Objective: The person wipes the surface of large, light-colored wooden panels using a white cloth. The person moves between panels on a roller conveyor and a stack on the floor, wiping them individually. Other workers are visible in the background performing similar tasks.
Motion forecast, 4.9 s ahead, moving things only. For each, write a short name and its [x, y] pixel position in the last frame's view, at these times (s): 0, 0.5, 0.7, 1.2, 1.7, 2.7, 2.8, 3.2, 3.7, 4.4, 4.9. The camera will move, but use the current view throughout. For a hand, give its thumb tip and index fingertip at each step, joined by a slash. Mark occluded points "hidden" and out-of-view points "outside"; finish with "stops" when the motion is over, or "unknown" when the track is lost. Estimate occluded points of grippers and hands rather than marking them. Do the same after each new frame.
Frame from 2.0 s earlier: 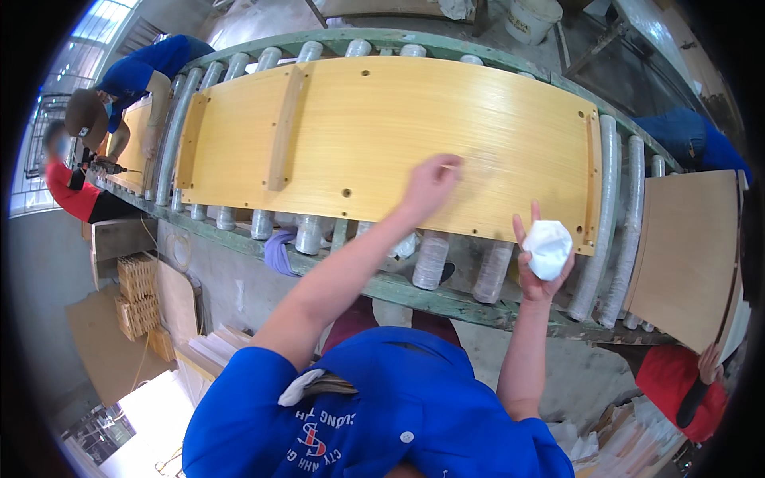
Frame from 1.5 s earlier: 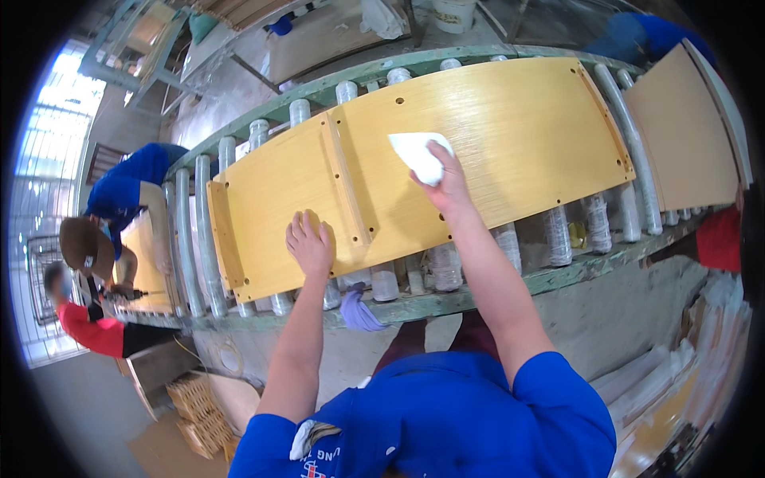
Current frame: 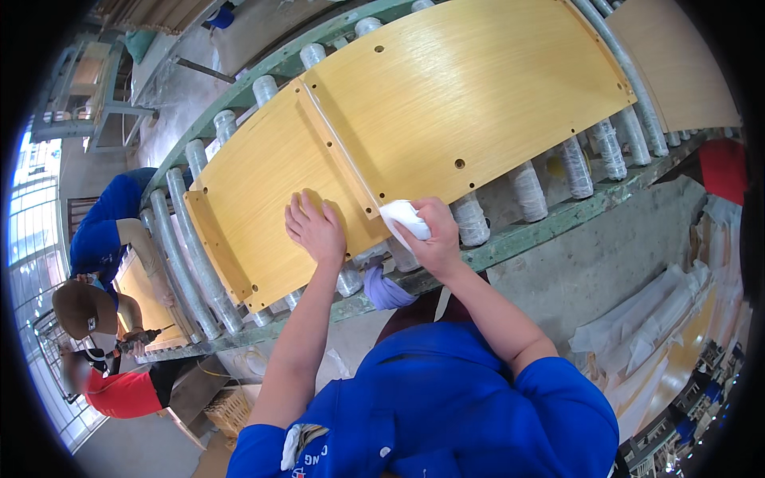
white glue bag: [405, 220] [377, 101] [348, 80] [338, 81] [368, 124] [418, 199] [419, 202] [440, 208] [231, 252] [219, 273] [189, 210]
right hand: [398, 222]/[413, 216] [374, 91]/[387, 80] [335, 78]/[355, 67] [325, 80]/[346, 72] [356, 122]/[376, 110] [411, 199]/[424, 185] [412, 203]/[423, 187] [445, 194]/[420, 180] [208, 246]/[215, 237] [217, 279]/[211, 267] [186, 219]/[182, 207]

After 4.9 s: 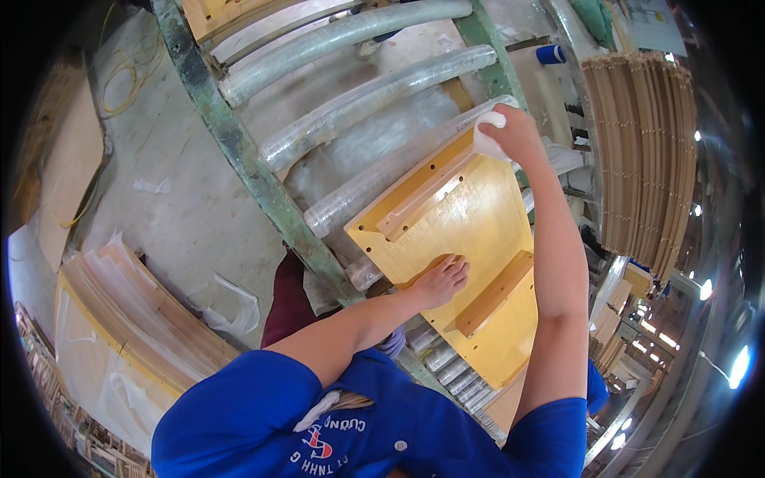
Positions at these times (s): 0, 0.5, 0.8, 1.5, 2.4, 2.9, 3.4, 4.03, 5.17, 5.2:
white glue bag: [489, 135] [505, 115] [504, 116] [472, 150] [436, 184] [386, 220] [360, 236] [385, 251] [394, 274] [396, 276]
left hand: [455, 288]/[466, 273] [456, 288]/[466, 273] [456, 289]/[466, 274] [457, 289]/[468, 273] [457, 288]/[467, 272] [461, 286]/[470, 272] [466, 285]/[469, 274] [343, 324]/[352, 319] [263, 282]/[262, 278] [265, 281]/[264, 277]
right hand: [482, 127]/[489, 114] [500, 109]/[510, 98] [501, 108]/[510, 100] [468, 141]/[479, 134] [428, 177]/[442, 168] [379, 216]/[391, 204] [360, 244]/[362, 227] [393, 247]/[401, 238] [398, 271]/[403, 268] [401, 274]/[405, 271]

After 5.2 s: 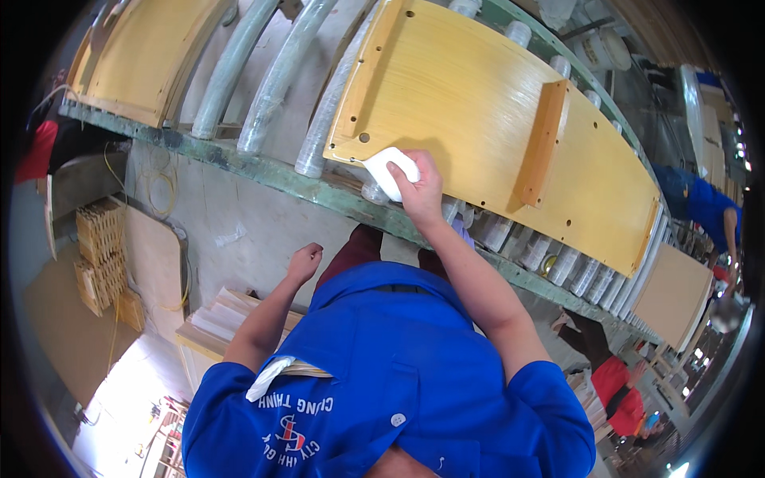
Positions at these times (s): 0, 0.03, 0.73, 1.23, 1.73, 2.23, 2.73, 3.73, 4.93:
white glue bag: [391, 171] [394, 171] [493, 221] [497, 223] [533, 238] [563, 254] [569, 256] [601, 272] [622, 280]
wooden panel with three battens: [564, 167] [564, 167] [564, 167] [564, 167] [564, 167] [564, 167] [564, 167] [564, 167] [584, 178]
left hand: [321, 250]/[322, 248] [322, 249]/[323, 246] [330, 241]/[328, 239] [334, 241]/[332, 238] [351, 241]/[347, 239] [367, 248]/[363, 244] [378, 252]/[374, 248] [452, 253]/[443, 252] [512, 162]/[501, 154]
right hand: [391, 165]/[398, 161] [395, 167]/[402, 162] [498, 218]/[504, 217] [502, 219]/[508, 218] [540, 236]/[543, 237] [570, 252]/[569, 256] [576, 255]/[575, 258] [607, 271]/[606, 273] [629, 279]/[626, 283]

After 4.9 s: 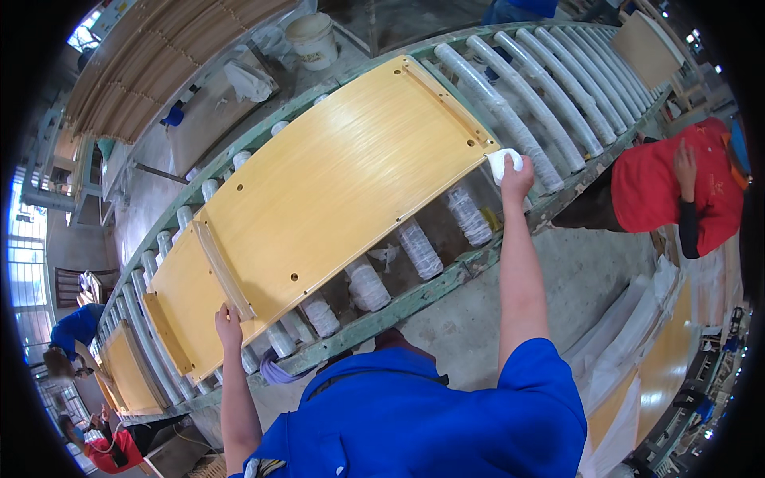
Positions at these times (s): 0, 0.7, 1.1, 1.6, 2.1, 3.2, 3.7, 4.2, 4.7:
white glue bag: [503, 164] [532, 216] [538, 309] [516, 397] [552, 445] [583, 451] [610, 445] [622, 437] [617, 439]
wooden panel with three battens: [263, 239] [304, 209] [392, 133] [538, 90] stops
left hand: [232, 303]/[230, 302] [285, 276]/[273, 276] [389, 221]/[377, 206] [390, 366]/[383, 363] [476, 385]/[479, 379] [638, 338]/[634, 338] [651, 338]/[646, 334] [644, 339]/[637, 336] [636, 343]/[627, 348]
right hand: [507, 153]/[515, 157] [550, 217]/[542, 209] [557, 309]/[554, 290] [525, 398]/[531, 387] [560, 452]/[569, 439] [583, 459]/[594, 446] [610, 452]/[617, 440] [622, 445]/[628, 434] [616, 446]/[621, 435]

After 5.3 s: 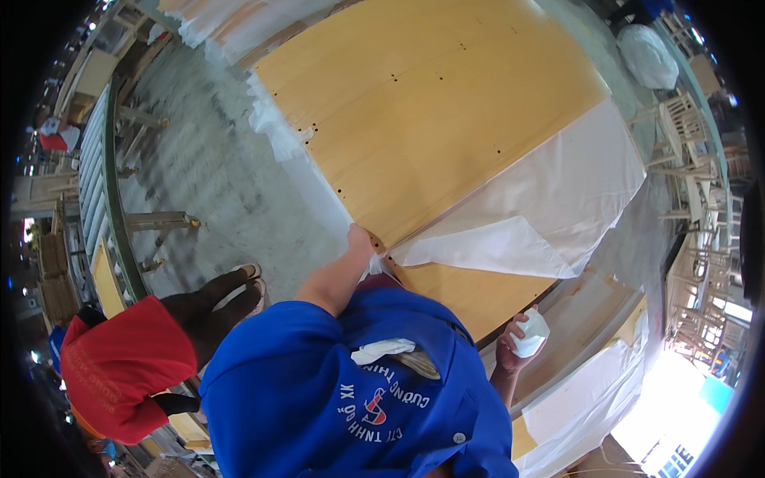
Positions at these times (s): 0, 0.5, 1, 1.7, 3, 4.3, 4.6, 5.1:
white glue bag: [528, 333] [530, 311] [525, 332] [531, 362] [492, 367] [476, 321] [391, 239] [321, 289]
flat wooden panel with holes: [454, 125] [458, 140] [478, 144] [520, 210] [488, 190] [447, 238] [431, 230] [431, 230]
left hand: [355, 222]/[366, 220] [375, 237]/[374, 244] [355, 158]/[342, 155] [423, 273]/[413, 260] [415, 305]/[415, 303] [282, 241]/[278, 244] [288, 259]/[300, 262] [316, 349]/[317, 354]
right hand: [547, 330]/[537, 305] [549, 307]/[535, 281] [548, 327]/[533, 303] [550, 360]/[542, 340] [507, 361]/[494, 350] [500, 308]/[471, 295] [404, 228]/[387, 220] [317, 288]/[322, 273]

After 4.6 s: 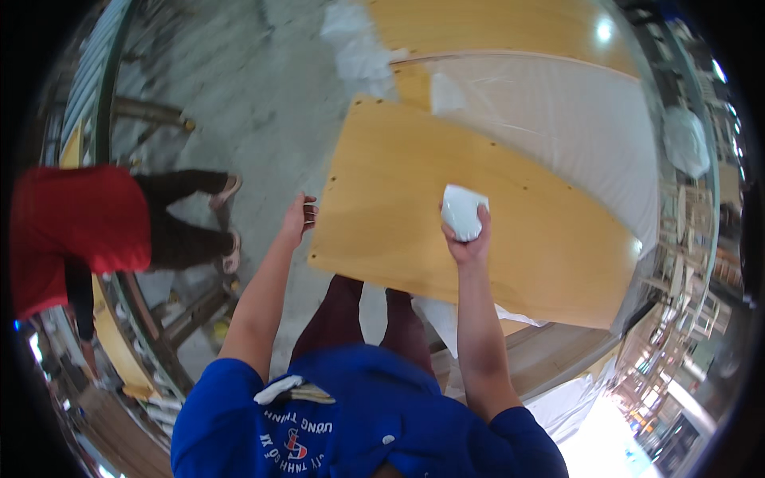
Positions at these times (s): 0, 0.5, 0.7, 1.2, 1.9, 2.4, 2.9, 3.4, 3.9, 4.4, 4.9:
white glue bag: [463, 212] [353, 246] [345, 257] [347, 254] [352, 228] [368, 182] [369, 172] [386, 112] [388, 107] [404, 110] [407, 113]
left hand: [303, 194]/[314, 202] [300, 309]/[297, 313] [312, 295]/[312, 302] [310, 297]/[312, 302] [312, 293]/[313, 298] [313, 291]/[313, 296] [313, 290]/[313, 295] [310, 289]/[311, 295] [310, 290]/[311, 295] [308, 289]/[309, 294] [305, 286]/[306, 290]
right hand: [486, 206]/[462, 190] [351, 243]/[358, 225] [341, 260]/[347, 240] [342, 255]/[350, 241] [346, 226]/[358, 213] [362, 176]/[377, 169] [363, 165]/[377, 160] [379, 103]/[397, 102] [381, 96]/[398, 98] [400, 98]/[414, 101] [402, 101]/[417, 106]

